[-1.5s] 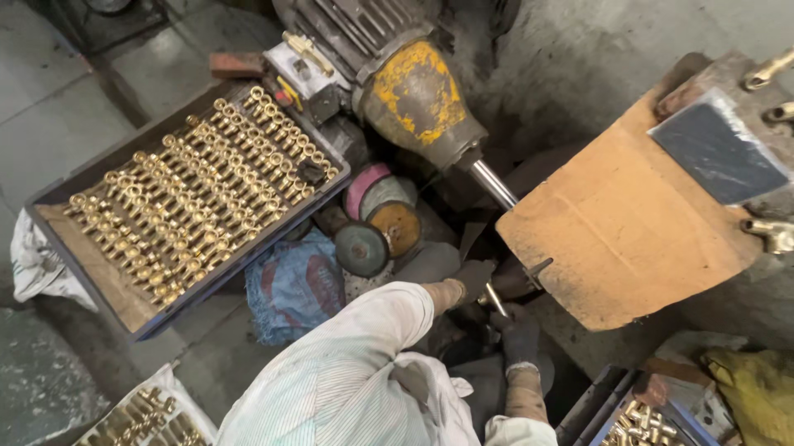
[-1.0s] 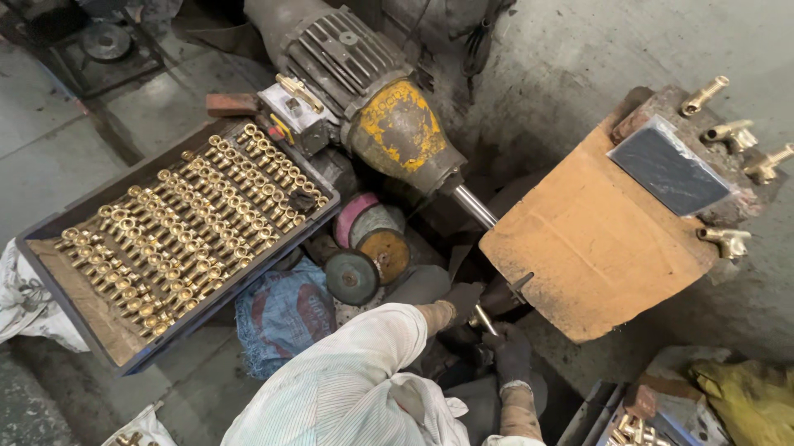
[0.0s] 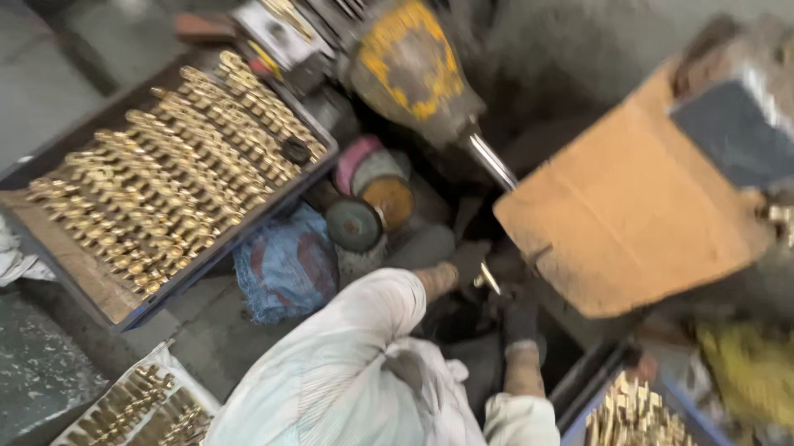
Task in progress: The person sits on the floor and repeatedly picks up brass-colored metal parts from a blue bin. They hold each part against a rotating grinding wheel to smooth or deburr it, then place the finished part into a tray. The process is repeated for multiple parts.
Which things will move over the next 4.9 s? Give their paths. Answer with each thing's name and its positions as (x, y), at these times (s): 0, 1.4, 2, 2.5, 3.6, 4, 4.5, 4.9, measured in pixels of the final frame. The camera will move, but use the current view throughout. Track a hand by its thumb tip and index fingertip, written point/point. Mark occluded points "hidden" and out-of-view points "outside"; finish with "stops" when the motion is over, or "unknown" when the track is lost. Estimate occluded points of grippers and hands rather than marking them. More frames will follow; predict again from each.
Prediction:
brass tee fitting: (486, 276) (490, 285) (492, 306) (505, 350) (512, 301) (500, 280) stops
steel holding rod: (496, 290) hidden (502, 339) (484, 378) (518, 323) (514, 299) stops
left hand: (494, 249)/(492, 255) (491, 272)/(497, 261) (499, 278)/(500, 283) (536, 322)/(544, 325) (522, 268)/(516, 288) (501, 251)/(499, 273) (499, 254)/(501, 278) (497, 256)/(500, 272)
right hand: (496, 295)/(496, 292) (516, 331)/(510, 315) (495, 348)/(489, 334) (458, 390)/(476, 356) (508, 330)/(525, 318) (507, 301)/(518, 302) (512, 300)/(521, 297) (506, 299)/(515, 298)

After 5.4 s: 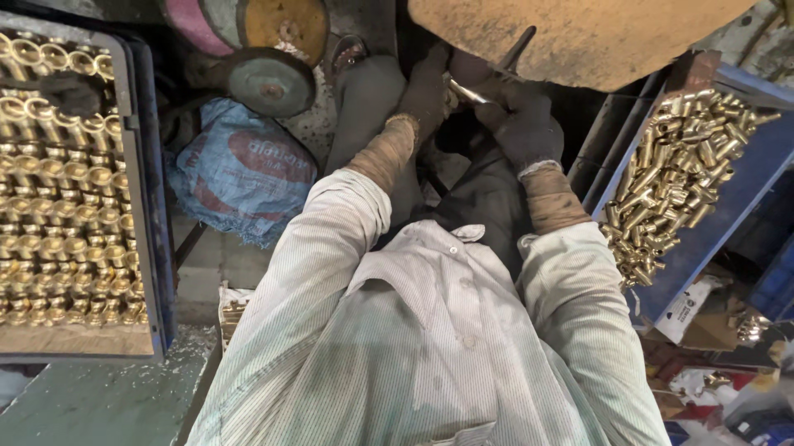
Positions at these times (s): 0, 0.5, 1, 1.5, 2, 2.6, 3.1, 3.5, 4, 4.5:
brass tee fitting: (454, 89) (451, 90) (455, 92) (454, 95) (451, 99) (457, 93) (497, 197) (505, 185) (458, 95) (447, 86)
steel holding rod: (475, 98) (476, 102) (473, 98) (476, 99) (478, 103) (480, 109) (488, 255) (522, 220) (487, 102) (472, 90)
left hand: (441, 40)/(450, 78) (434, 43)/(447, 72) (439, 39)/(449, 67) (444, 64)/(446, 56) (445, 71)/(449, 62) (446, 46)/(454, 58) (518, 159)/(532, 160) (518, 156)/(511, 161) (452, 72)/(450, 68) (429, 68)/(436, 46)
right hand: (478, 109)/(485, 91) (475, 120)/(482, 99) (503, 137)/(487, 110) (499, 135)/(486, 123) (508, 137)/(493, 113) (485, 133)/(479, 126) (470, 282)/(463, 229) (519, 233)/(525, 201) (507, 97)/(504, 89) (484, 90)/(484, 85)

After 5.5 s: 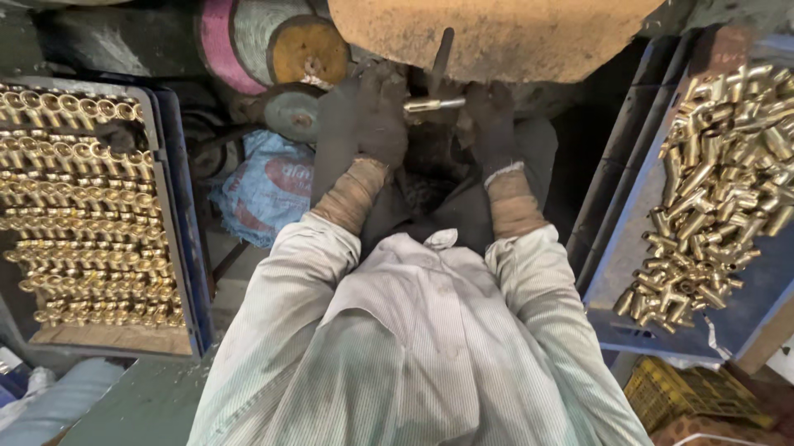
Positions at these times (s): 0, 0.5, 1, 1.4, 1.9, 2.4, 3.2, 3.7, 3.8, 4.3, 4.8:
brass tee fitting: (421, 107) (424, 103) (426, 104) (429, 107) (425, 105) (427, 104) (425, 106) (433, 103) (428, 125) (451, 197) (446, 194)
steel holding rod: (453, 103) (453, 95) (455, 94) (454, 93) (450, 93) (479, 98) (450, 95) (458, 98) (469, 125) (447, 252) (459, 245)
left hand: (402, 89)/(408, 75) (403, 93)/(405, 66) (403, 91)/(403, 69) (402, 96)/(403, 76) (402, 96)/(404, 75) (398, 79)/(400, 73) (400, 100)/(396, 80) (406, 94)/(409, 75) (411, 96)/(411, 82) (476, 147)/(486, 137) (459, 135)/(469, 123)
right hand: (475, 86)/(473, 92) (478, 80)/(478, 74) (466, 100)/(466, 87) (465, 89)/(459, 86) (465, 83)/(458, 91) (474, 100)/(479, 85) (462, 107)/(457, 90) (472, 93)/(471, 95) (477, 132)/(485, 122) (423, 279)/(432, 263) (446, 259)/(455, 230)

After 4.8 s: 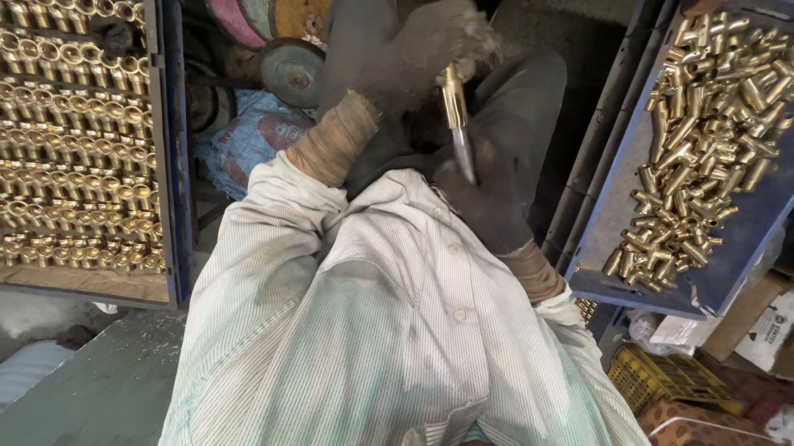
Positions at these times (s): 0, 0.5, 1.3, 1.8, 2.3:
brass tee fitting: (453, 99) (436, 25) (431, 30) (429, 42) (437, 43)
steel holding rod: (464, 152) (478, 35) (454, 36) (459, 49) (469, 50)
left hand: (469, 35)/(479, 26) outside (408, 9)/outside (408, 4)/outside (419, 13)/outside
right hand: (450, 169)/(461, 136) (473, 42)/(483, 19) (469, 30)/(472, 26) (480, 47)/(482, 34) (496, 64)/(483, 31)

